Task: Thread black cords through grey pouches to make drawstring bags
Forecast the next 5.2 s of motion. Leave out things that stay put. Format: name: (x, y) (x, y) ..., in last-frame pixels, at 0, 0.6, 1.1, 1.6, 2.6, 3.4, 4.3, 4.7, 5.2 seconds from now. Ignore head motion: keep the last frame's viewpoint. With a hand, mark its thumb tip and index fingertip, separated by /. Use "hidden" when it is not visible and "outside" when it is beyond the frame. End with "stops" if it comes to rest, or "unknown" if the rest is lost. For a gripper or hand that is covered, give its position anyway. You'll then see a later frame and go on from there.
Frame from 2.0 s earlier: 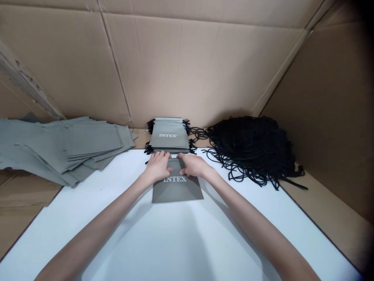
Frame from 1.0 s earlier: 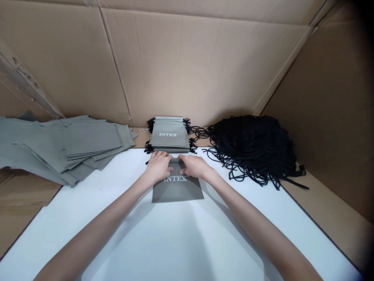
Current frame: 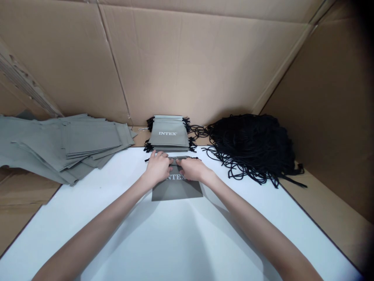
grey INTEX pouch with drawstring: (176, 179) (175, 178) (176, 178) (179, 177) (170, 167) (177, 171) (187, 171) (218, 198) (224, 204)
left hand: (170, 168)/(172, 164) (169, 168)/(173, 158) (170, 168)/(172, 158) (163, 166)/(163, 159) (146, 139)/(144, 140) (160, 135)/(153, 118) (186, 154)/(181, 142) (187, 165)/(185, 155) (180, 168)/(183, 148)
right hand: (181, 171)/(178, 166) (181, 171)/(177, 159) (182, 173)/(175, 159) (186, 169)/(187, 157) (192, 145)/(199, 147) (187, 142)/(188, 126) (181, 159)/(183, 150) (190, 167)/(198, 172) (186, 169)/(189, 173)

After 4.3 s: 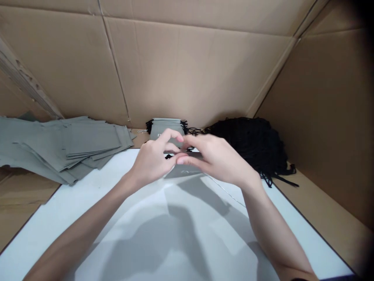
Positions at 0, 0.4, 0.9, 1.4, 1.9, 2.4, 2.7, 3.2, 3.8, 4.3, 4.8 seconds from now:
grey INTEX pouch with drawstring: (184, 169) (212, 193) (218, 199) (220, 200) (209, 196) (211, 212) (243, 222) (237, 224) (174, 168) (151, 158) (151, 154)
left hand: (183, 153)/(178, 141) (184, 163)/(182, 154) (177, 166)/(180, 148) (175, 167)/(168, 157) (182, 165)/(172, 172) (184, 161)/(178, 174) (189, 171)/(179, 186) (190, 166)/(176, 181) (162, 148)/(166, 132) (140, 139)/(136, 143) (140, 139)/(136, 142)
right hand: (178, 157)/(180, 149) (187, 164)/(195, 169) (183, 167)/(186, 172) (186, 168)/(186, 173) (182, 163)/(188, 169) (181, 166)/(185, 173) (192, 170)/(200, 182) (192, 165)/(197, 181) (181, 160)/(183, 164) (184, 151)/(188, 160) (177, 150)/(178, 150)

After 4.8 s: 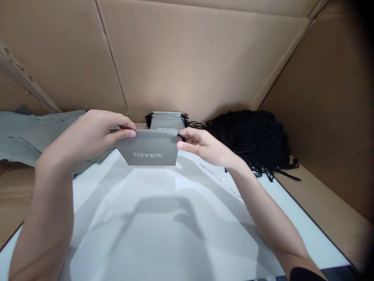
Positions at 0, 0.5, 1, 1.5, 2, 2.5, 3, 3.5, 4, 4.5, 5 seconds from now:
grey INTEX pouch with drawstring: (150, 148) (148, 147) (172, 178) (154, 219) (168, 206) (165, 136) (170, 128) (168, 127) (164, 128) (163, 131) (163, 128)
left hand: (138, 133)/(134, 136) (132, 128)/(128, 131) (175, 148)/(166, 160) (180, 160)/(155, 180) (176, 139)/(163, 158) (161, 128)/(156, 104) (166, 143)/(163, 144) (167, 146)/(169, 142) (164, 140)/(171, 135) (160, 148)/(173, 141) (161, 147)/(173, 138)
right hand: (177, 143)/(178, 143) (185, 129)/(185, 143) (178, 142)/(181, 158) (186, 154)/(198, 181) (201, 130)/(175, 155) (172, 136)/(175, 142) (176, 140)/(182, 143) (177, 139)/(179, 138) (181, 130)/(181, 128) (178, 137)/(180, 137) (169, 147)/(168, 145)

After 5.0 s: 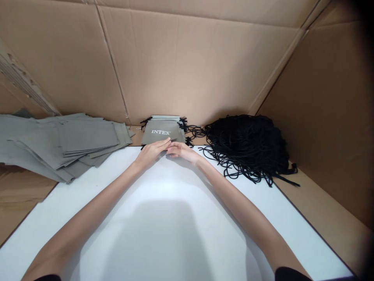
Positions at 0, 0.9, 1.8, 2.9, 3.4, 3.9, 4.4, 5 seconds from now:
left hand: (159, 151)/(172, 142) (156, 149)/(162, 144) (163, 151)/(161, 154) (160, 148)/(164, 140) (164, 138)/(162, 133) (165, 135)/(163, 133) (167, 132)/(164, 132) (166, 131)/(163, 130)
right hand: (167, 151)/(166, 149) (164, 158)/(163, 157) (168, 161)/(167, 157) (172, 146)/(171, 139) (166, 138)/(167, 135) unknown

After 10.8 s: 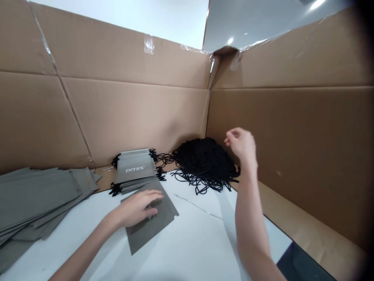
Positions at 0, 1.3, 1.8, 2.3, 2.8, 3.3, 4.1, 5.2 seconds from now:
flat grey INTEX pouch: (150, 217) (162, 247) (155, 260) stops
black cord: hidden (238, 126) (191, 176) (153, 215) (126, 215) (110, 180) (55, 164) (136, 195)
left hand: (153, 209)/(161, 197) (172, 214)/(171, 216) (156, 186)/(167, 183) (137, 165)/(149, 170) (90, 145)/(106, 153) (90, 146)/(101, 154) (33, 137)/(63, 138) unknown

